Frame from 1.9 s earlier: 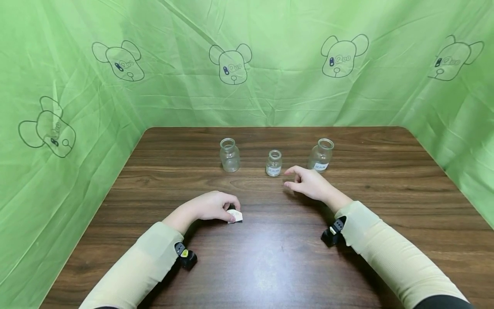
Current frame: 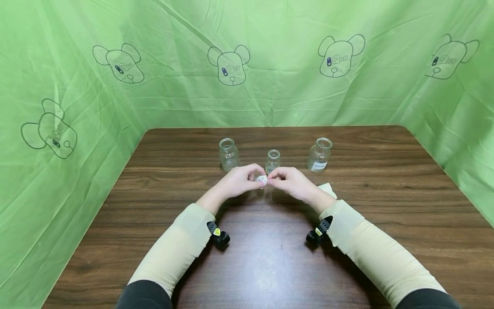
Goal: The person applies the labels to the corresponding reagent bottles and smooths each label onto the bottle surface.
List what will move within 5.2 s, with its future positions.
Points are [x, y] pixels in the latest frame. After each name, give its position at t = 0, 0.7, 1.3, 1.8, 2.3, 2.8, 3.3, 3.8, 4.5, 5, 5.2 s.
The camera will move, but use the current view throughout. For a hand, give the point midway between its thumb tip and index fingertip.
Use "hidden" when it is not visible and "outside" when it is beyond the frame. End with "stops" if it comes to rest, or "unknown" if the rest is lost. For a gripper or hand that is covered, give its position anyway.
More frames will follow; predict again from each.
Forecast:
white adhesive label: [262, 179] [265, 174] [268, 175] [268, 176] [268, 178] [268, 179] [266, 177] [263, 175] [259, 175] [252, 173] [249, 172]
label backing paper: hidden hidden hidden hidden hidden [270, 179] [271, 177] [274, 175] [285, 174] [300, 171] [305, 171]
left hand: [264, 180] [267, 174] [267, 177] [267, 177] [268, 178] [264, 179] [258, 179] [254, 179] [248, 178] [241, 176] [237, 175]
right hand: [267, 183] [269, 180] [268, 178] [269, 177] [269, 178] [270, 180] [275, 179] [281, 178] [294, 175] [308, 173] [313, 173]

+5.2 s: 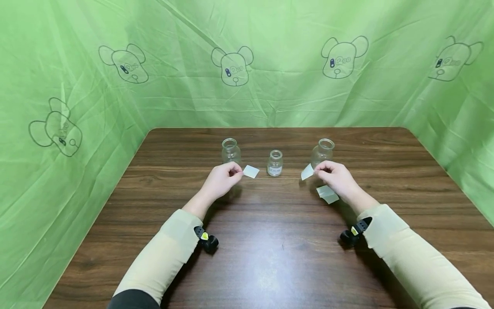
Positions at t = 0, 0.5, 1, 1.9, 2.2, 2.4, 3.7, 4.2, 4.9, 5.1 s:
white adhesive label: [251, 172] [241, 169] [231, 170] [223, 171] [222, 170] [224, 170] [247, 173] [249, 173] [245, 172] [244, 169]
label backing paper: [307, 172] [315, 179] [323, 180] [320, 184] stops
left hand: [239, 175] [229, 172] [220, 173] [212, 174] [211, 173] [213, 173] [236, 176] [243, 176] stops
right hand: [315, 174] [322, 179] [331, 182] [331, 180] [322, 174] [312, 173] [258, 174] [249, 174] [244, 173] [245, 173]

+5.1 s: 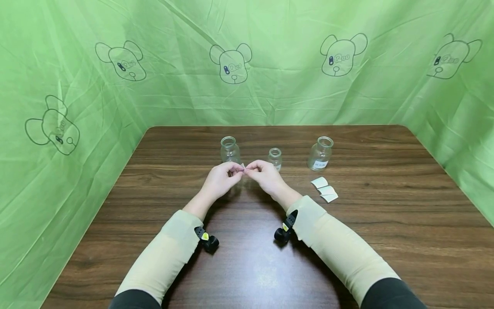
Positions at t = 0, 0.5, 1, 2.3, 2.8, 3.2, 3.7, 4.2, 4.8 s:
white adhesive label: [243, 167] [239, 168] [236, 166] [230, 164] stops
left hand: [240, 172] [231, 168] [227, 167] [221, 162] [222, 163] [221, 163] [221, 162] [216, 153] [225, 152]
right hand: [244, 171] [244, 169] [240, 169] [234, 165] [235, 165] [235, 165] [235, 164] [238, 154] [230, 152]

